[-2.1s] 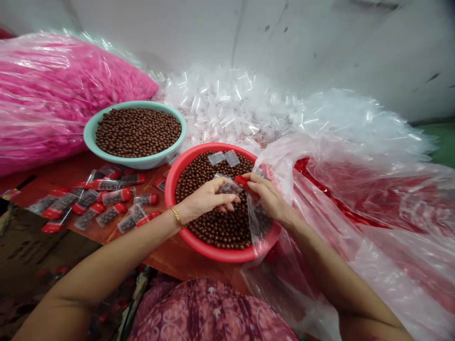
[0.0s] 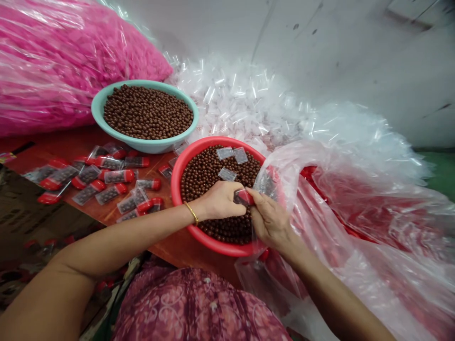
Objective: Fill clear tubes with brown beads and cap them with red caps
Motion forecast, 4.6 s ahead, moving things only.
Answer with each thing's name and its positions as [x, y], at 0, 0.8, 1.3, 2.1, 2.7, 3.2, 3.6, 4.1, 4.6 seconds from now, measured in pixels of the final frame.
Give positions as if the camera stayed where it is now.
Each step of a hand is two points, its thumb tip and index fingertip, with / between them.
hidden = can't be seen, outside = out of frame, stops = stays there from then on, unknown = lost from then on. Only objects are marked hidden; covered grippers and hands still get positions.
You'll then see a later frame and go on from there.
clear plastic tube: [240, 197] [237, 188] [232, 185] [240, 210] [153, 207] hidden hidden hidden hidden
red cap: [246, 196] [245, 183] [238, 181] [248, 208] [160, 202] hidden hidden hidden hidden
clear plastic tube: [227, 174] [227, 174] [227, 174] [227, 174] [227, 174] [227, 174] [226, 178] [237, 185] [239, 183]
red cap: hidden hidden hidden hidden hidden hidden [342, 203] [370, 202] [273, 181]
left hand: [241, 206]/[237, 202] [241, 197]/[238, 193] [237, 195]/[232, 192] [240, 217]/[237, 206] [181, 207]/[177, 212] [176, 192]/[184, 188] [220, 176]/[217, 180] [233, 189]/[235, 190] [247, 196]/[249, 190]
right hand: [255, 206]/[248, 182] [251, 191]/[242, 175] [241, 194]/[236, 172] [254, 167]/[229, 157] [313, 178]/[300, 178] unknown

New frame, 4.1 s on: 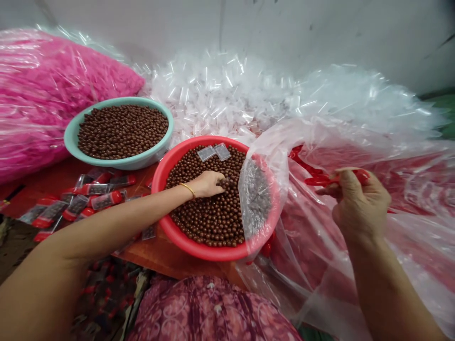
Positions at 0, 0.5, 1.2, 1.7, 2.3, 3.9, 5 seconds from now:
clear plastic tube: [226, 183] [221, 183] [214, 189] [216, 181] [214, 184] hidden hidden
red cap: [360, 176] [248, 176] [231, 181] [222, 173] [216, 180] hidden hidden
left hand: [221, 189]/[224, 189] [227, 197]/[229, 189] [213, 198]/[219, 196] [213, 195]/[215, 191] [214, 198]/[214, 191] [162, 186]/[164, 184] unknown
right hand: [334, 170]/[335, 175] [247, 176]/[244, 179] [220, 194]/[226, 185] [226, 182]/[217, 170] [222, 194]/[210, 175] [305, 172]/[304, 170] [337, 180]/[326, 175]

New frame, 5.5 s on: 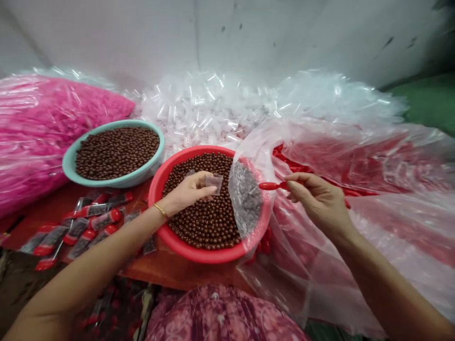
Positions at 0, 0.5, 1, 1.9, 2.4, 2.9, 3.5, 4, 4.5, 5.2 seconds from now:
clear plastic tube: [213, 184] [201, 189] [218, 179] [216, 180] [205, 173] [213, 179] [215, 181] [208, 176] [214, 180] [213, 181]
red cap: [269, 186] [238, 166] [249, 181] [228, 187] [222, 202] [229, 170] [228, 173] [232, 170] [233, 167] [221, 172]
left hand: [221, 190]/[218, 182] [204, 196]/[205, 195] [221, 186]/[221, 184] [216, 193]/[217, 175] [210, 179]/[203, 175] [218, 188]/[211, 185] [219, 191]/[213, 185] [220, 184]/[213, 181] [221, 189]/[214, 186] [212, 185]/[216, 185]
right hand: [287, 182]/[285, 181] [238, 167]/[238, 175] [248, 169]/[241, 175] [214, 188]/[215, 185] [221, 203]/[220, 203] [215, 172]/[217, 174] [210, 176]/[216, 177] [216, 169]/[222, 176] [217, 167]/[227, 175] [219, 166]/[218, 171]

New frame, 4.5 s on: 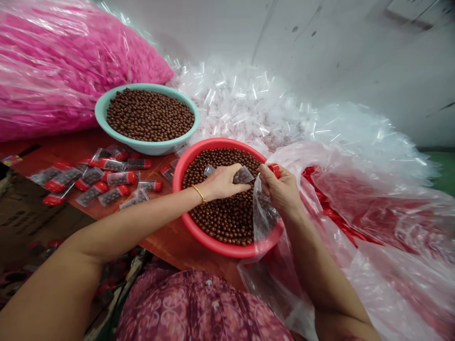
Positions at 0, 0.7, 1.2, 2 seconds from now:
clear plastic tube: [243, 176] [245, 177] [242, 177] [241, 187]
red cap: [274, 170] [260, 171] [251, 173] [247, 183]
left hand: [250, 187]/[242, 181] [246, 181]/[248, 182] [245, 186]/[237, 180] [240, 196]/[234, 188]
right hand: [260, 165]/[261, 176] [263, 164]/[255, 168] [253, 172]/[241, 172] [245, 190]/[238, 178]

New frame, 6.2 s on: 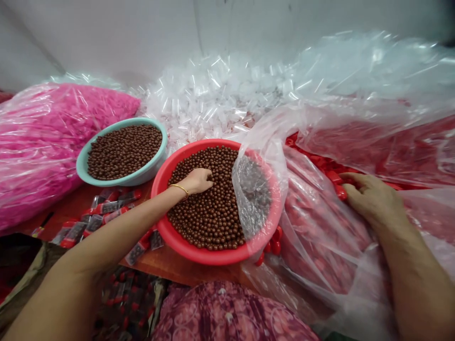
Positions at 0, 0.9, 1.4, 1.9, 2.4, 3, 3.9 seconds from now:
clear plastic tube: [210, 176] [208, 186] [205, 186] [209, 192] [207, 193] [206, 189] [205, 195]
red cap: [340, 189] [304, 172] [229, 185] [219, 176] [211, 176] [214, 176] [208, 190]
left hand: [211, 184]/[210, 186] [210, 185]/[213, 182] [214, 196]/[210, 190] [213, 204]/[211, 197] [217, 204]/[212, 197] [215, 198]/[213, 192] [208, 206]/[206, 202]
right hand: [343, 183]/[335, 176] [277, 175]/[282, 169] [221, 169]/[219, 170] [210, 181]/[211, 180] [210, 164]/[217, 167] [219, 184]/[213, 177] [214, 201]/[202, 192]

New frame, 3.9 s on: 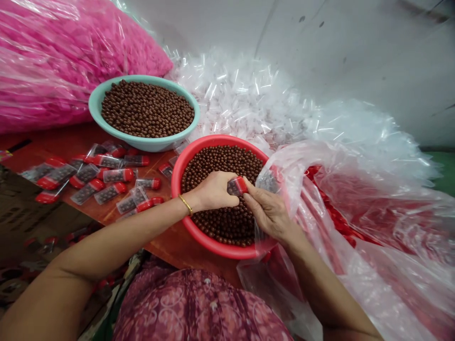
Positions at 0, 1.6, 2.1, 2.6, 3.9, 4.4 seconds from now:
bunch of clear plastic tubes: hidden hidden [245, 132] [250, 127] [229, 170] [239, 166]
right hand: [246, 197]/[233, 184] [293, 179]/[287, 179] [257, 154]/[258, 134] [250, 133]/[250, 124] [233, 195]/[239, 181] [241, 191]/[246, 191]

